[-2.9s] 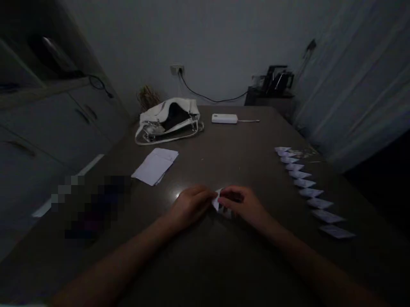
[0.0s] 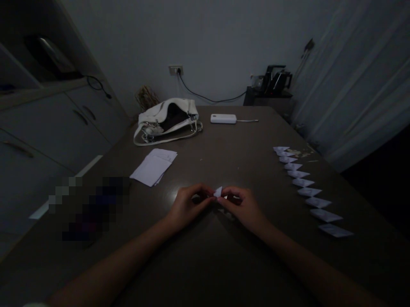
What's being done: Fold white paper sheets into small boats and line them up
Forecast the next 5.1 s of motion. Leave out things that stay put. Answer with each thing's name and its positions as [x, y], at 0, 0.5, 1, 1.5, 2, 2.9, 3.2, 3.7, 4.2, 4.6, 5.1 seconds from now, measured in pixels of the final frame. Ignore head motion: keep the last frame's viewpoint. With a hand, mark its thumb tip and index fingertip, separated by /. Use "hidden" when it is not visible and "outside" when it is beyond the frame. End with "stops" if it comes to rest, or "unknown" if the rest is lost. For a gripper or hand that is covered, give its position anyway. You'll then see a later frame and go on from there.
white paper boat: [217, 194] [215, 195] [216, 196] [212, 196] [212, 191] [222, 186] [220, 188] [221, 173] [260, 150] [263, 146] [265, 147]
left hand: [214, 199]/[214, 196] [214, 193]/[214, 189] [213, 192]/[217, 187] [217, 198]/[215, 188] [211, 189]/[212, 186] [215, 199]/[212, 188] [211, 199]/[212, 191] [217, 179]/[214, 175] [255, 148]/[256, 148] [258, 146]/[258, 146] [258, 147]/[259, 147]
right hand: [218, 198]/[217, 197] [219, 199]/[214, 198] [221, 199]/[215, 198] [218, 203]/[216, 198] [217, 201]/[221, 200] [229, 182]/[228, 183] [227, 183]/[226, 184] [214, 201]/[216, 199] [223, 199]/[230, 206] [215, 204]/[219, 208] [214, 205]/[219, 209]

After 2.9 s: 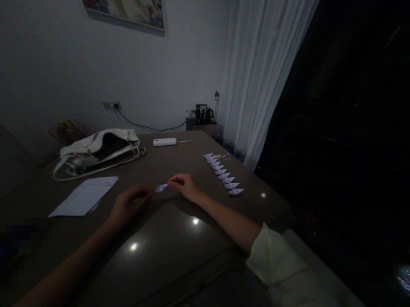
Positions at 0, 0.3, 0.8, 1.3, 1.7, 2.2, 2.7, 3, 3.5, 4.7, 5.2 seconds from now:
white paper boat: [161, 188] [161, 191] [160, 178] [194, 159] stops
left hand: [155, 197]/[154, 192] [153, 200]/[154, 196] [157, 183]/[155, 182] [190, 158]/[191, 159] [193, 157]/[194, 158] [193, 157]/[194, 158] [192, 157]/[193, 156] [167, 164]/[171, 161] [102, 205]/[83, 197] [96, 202]/[81, 197] [96, 199]/[80, 196]
right hand: [168, 183]/[167, 184] [167, 186]/[167, 187] [157, 201]/[159, 201] [160, 192]/[168, 199] [155, 200]/[161, 204] [154, 201]/[161, 205] [155, 201]/[162, 204] [162, 194]/[170, 201] [160, 196]/[171, 202] [155, 206]/[166, 211] [155, 207]/[166, 211]

